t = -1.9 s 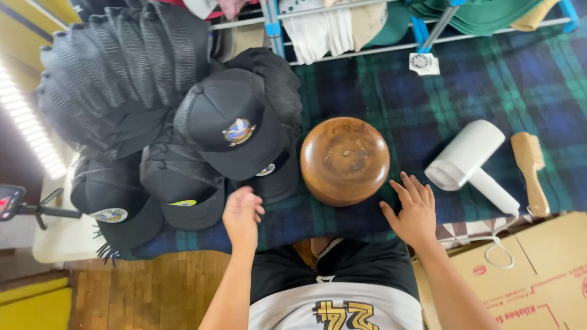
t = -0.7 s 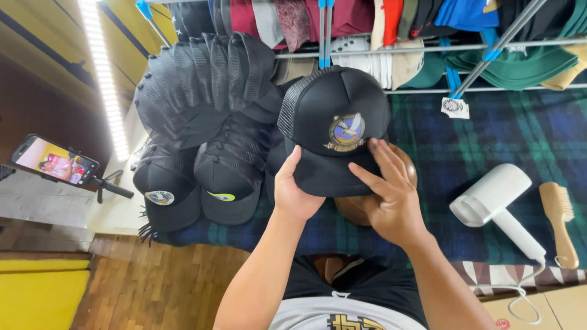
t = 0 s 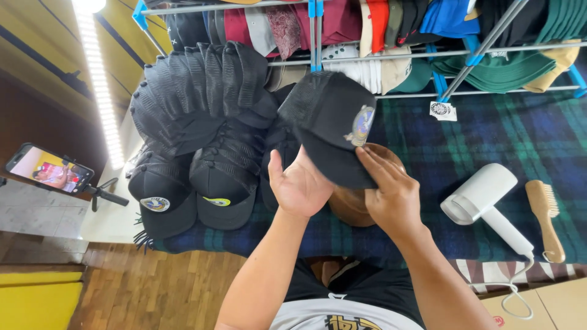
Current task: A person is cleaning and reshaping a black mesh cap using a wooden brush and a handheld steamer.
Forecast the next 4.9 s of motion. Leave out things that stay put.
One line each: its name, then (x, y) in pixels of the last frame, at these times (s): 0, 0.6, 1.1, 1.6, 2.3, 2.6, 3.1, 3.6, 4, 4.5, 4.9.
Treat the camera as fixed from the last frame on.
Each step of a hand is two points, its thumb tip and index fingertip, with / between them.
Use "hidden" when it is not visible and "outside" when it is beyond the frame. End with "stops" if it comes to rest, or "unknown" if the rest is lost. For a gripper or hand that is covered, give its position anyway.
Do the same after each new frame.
black mesh cap with bird emblem: (332, 126) (384, 128) (378, 145) (372, 185) (371, 189) (371, 188) (375, 186) (369, 192) stops
wooden brush: (545, 217) (545, 217) (545, 217) (545, 217) (545, 217) (545, 217) (545, 217) (553, 184) (376, 243) (400, 225) (421, 182)
left hand: (273, 155)/(318, 125) (333, 132)/(346, 121) (311, 149)/(313, 132) (353, 216)/(331, 159) (346, 188)/(341, 144) (340, 193)/(338, 148) (358, 155)/(354, 125) (378, 168)/(368, 139) (355, 152)/(363, 140) (353, 149)/(364, 141) (349, 150)/(363, 142)
right hand: (371, 175)/(355, 151) (414, 162)/(414, 154) (410, 186)/(384, 164) (407, 239)/(375, 218) (392, 188)/(397, 147) (396, 203)/(402, 150) (534, 189)/(529, 172) (559, 200)/(558, 204) (380, 262)/(386, 242) (413, 234)/(416, 242) (435, 199)/(440, 189)

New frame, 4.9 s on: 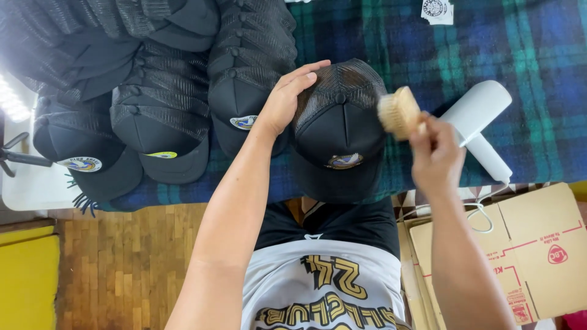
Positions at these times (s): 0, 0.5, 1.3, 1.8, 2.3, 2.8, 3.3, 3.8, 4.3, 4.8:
black mesh cap with bird emblem: (340, 128) (338, 123) (337, 105) (338, 126) (340, 126) (341, 79) stops
wooden brush: (404, 116) (343, 142) (259, 170) (386, 176) (415, 100) (420, 50) (376, 125) (401, 126) (298, 139) (395, 123)
round wooden hat block: hidden hidden hidden hidden (340, 106) (343, 56) hidden hidden hidden hidden
left hand: (312, 76)/(331, 63) (302, 71)/(319, 67) (276, 168)/(300, 169) (287, 162)/(295, 147) (316, 152)/(285, 116) (306, 110)/(290, 68) (312, 57)/(292, 14) (310, 49)/(302, 24) (311, 45)/(301, 24) (312, 47)/(298, 30)
right hand: (417, 133)/(424, 120) (371, 154)/(379, 124) (296, 154)/(303, 154) (390, 183)/(401, 163) (403, 109)/(394, 101) (395, 63)/(396, 52) (374, 138)/(392, 128) (400, 137)/(416, 136) (304, 148)/(302, 142) (400, 141)/(410, 127)

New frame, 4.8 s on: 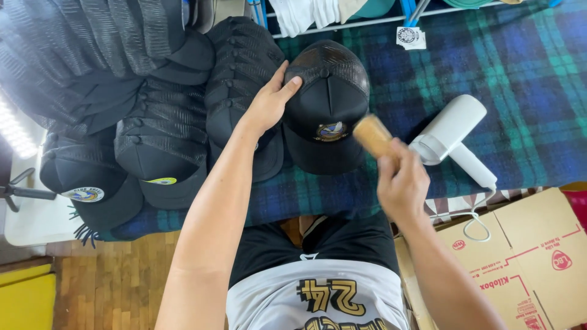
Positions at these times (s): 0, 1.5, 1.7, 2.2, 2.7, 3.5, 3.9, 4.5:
wooden brush: (376, 139) (383, 117) stops
white handheld steamer: (450, 133) (450, 133) (450, 133) (448, 132) (448, 183) (399, 133) (397, 120) (411, 152)
left hand: (298, 78)/(285, 64) (291, 137)/(297, 129) (289, 135)/(296, 129) (299, 161)/(300, 154) (298, 167)/(301, 158) (305, 166)/(305, 155) (305, 167)/(307, 157) (302, 169)/(304, 160)
right hand: (385, 156)/(393, 143) (374, 140)/(360, 127) (366, 132)/(366, 121) (455, 164)/(464, 152) (427, 203)/(445, 182) (386, 164)/(390, 183) (388, 154)/(393, 178) (394, 177)/(395, 200)

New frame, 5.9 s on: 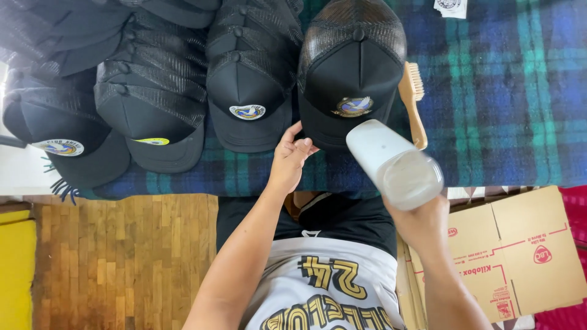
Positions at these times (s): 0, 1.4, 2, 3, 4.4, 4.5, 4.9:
white handheld steamer: (394, 165) (392, 165) (451, 134) (321, 44) (441, 138) (430, 145) (340, 167)
left hand: (308, 141)/(306, 122) (299, 136)/(313, 129) (296, 121)/(354, 114) (303, 122)/(353, 118) outside outside outside
right hand: (386, 192)/(403, 186) (394, 191)/(404, 180) (420, 152)/(413, 181) (335, 95)/(377, 79) (431, 163)/(420, 153) (421, 168)/(408, 174) (357, 204)/(370, 172)

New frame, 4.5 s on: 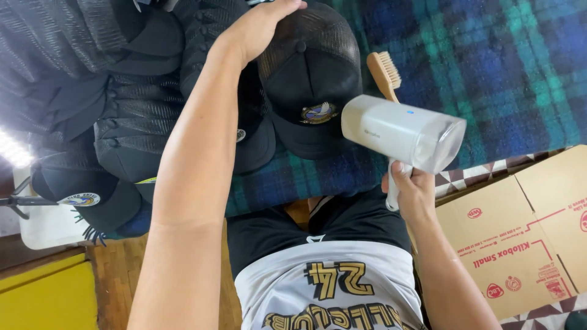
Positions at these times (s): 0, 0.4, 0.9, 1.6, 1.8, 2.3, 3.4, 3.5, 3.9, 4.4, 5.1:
white handheld steamer: (403, 134) (318, 172) (289, 174) (404, 133) (383, 159) (412, 116) (299, 177) (313, 181) (395, 154) (381, 102) (385, 152)
left hand: (291, 1)/(308, 6) (306, 6)/(292, 0) (304, 25)/outside (286, 28)/(285, 13) (286, 27)/(285, 12) (281, 26)/(285, 12) (204, 106)/(228, 95) (214, 128)/(239, 124) (276, 148)/(272, 137) (291, 147)/(289, 132) (289, 147)/(288, 132)
right hand: (397, 159)/(389, 167) (342, 206)/(349, 172) (324, 199)/(325, 176) (400, 159)/(395, 171) (381, 188)/(384, 205) (406, 143)/(408, 130) (332, 196)/(328, 175) (344, 205)/(340, 178) (398, 185)/(396, 197) (381, 130)/(380, 150) (391, 176)/(387, 195)

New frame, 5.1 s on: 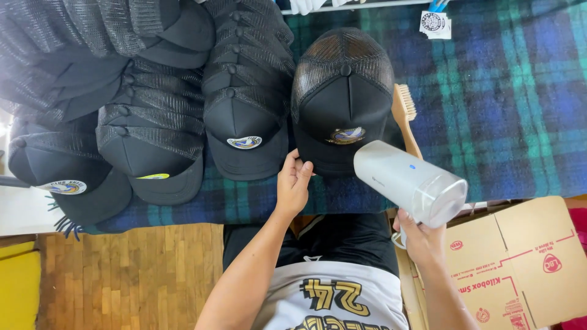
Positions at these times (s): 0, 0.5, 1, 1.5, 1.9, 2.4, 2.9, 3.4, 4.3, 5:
wooden brush: (405, 117) (405, 117) (405, 117) (405, 117) (405, 117) (405, 117) (405, 117) (437, 111) (415, 148) (371, 168)
white handheld steamer: (410, 183) (362, 193) (365, 195) (444, 137) (487, 154) (509, 136) (499, 130) stops
left hand: (307, 162)/(306, 147) (283, 165)/(306, 146) (287, 162)/(301, 145) (307, 167)/(301, 145) (307, 165)/(303, 145) (307, 164)/(304, 144) (296, 88)/(290, 56) (337, 49)/(333, 32) (333, 46)/(331, 33) (331, 44)/(330, 33)
right hand: (404, 205)/(397, 223) (378, 216)/(384, 204) (382, 222)/(387, 204) (427, 171)/(422, 179) (467, 189)/(456, 159) (479, 172)/(482, 153) (479, 161)/(512, 161) (430, 149)/(428, 131) (417, 169)/(429, 185) (379, 191)/(388, 196)

